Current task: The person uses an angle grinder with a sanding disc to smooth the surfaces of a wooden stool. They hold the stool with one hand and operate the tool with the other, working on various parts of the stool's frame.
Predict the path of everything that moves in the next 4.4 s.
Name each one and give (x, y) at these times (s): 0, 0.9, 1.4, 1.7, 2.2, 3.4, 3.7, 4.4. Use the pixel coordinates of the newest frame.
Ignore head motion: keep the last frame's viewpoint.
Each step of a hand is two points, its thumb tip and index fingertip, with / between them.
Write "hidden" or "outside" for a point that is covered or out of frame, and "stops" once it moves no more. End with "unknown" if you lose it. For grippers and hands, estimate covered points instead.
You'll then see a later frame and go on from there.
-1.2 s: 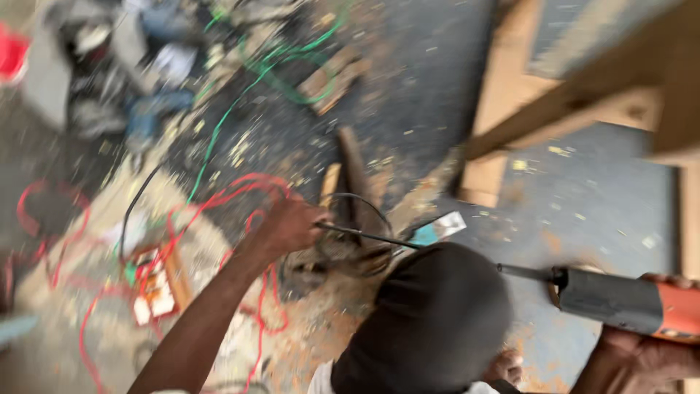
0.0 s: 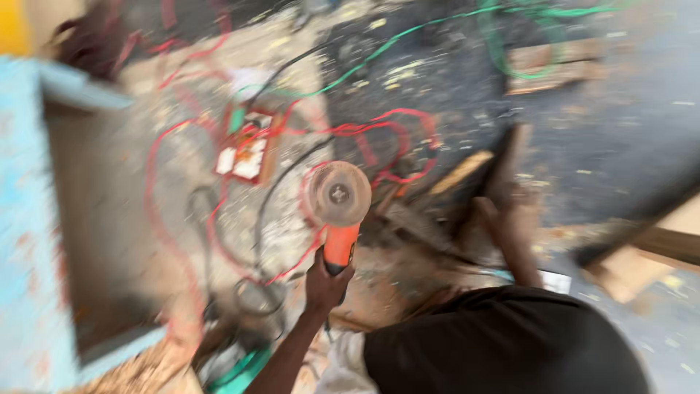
orange and black angle grinder: (340, 232) (320, 240) stops
left hand: (352, 265)/(329, 246) (359, 276)/(336, 258) (522, 117)/(510, 106) (545, 148)/(532, 132) unknown
right hand: (476, 199)/(497, 188) (502, 233)/(558, 219) (595, 265)/(626, 264) outside/(688, 317) unknown

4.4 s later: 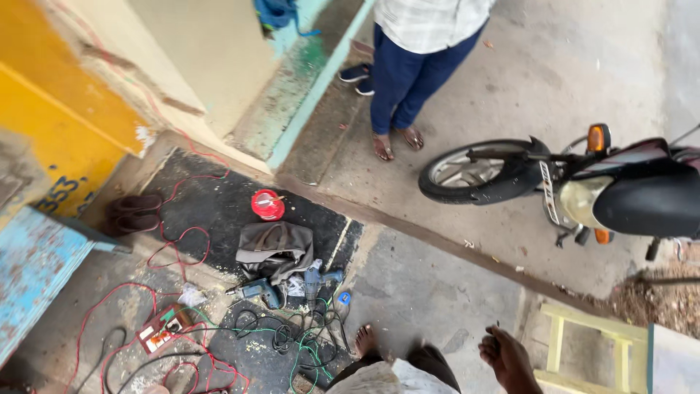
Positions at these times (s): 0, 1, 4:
small dark metal bit: (497, 325) (490, 261) (280, 290)
right hand: (495, 323)/(485, 327) (484, 262)/(482, 269) (269, 283)/(274, 293)

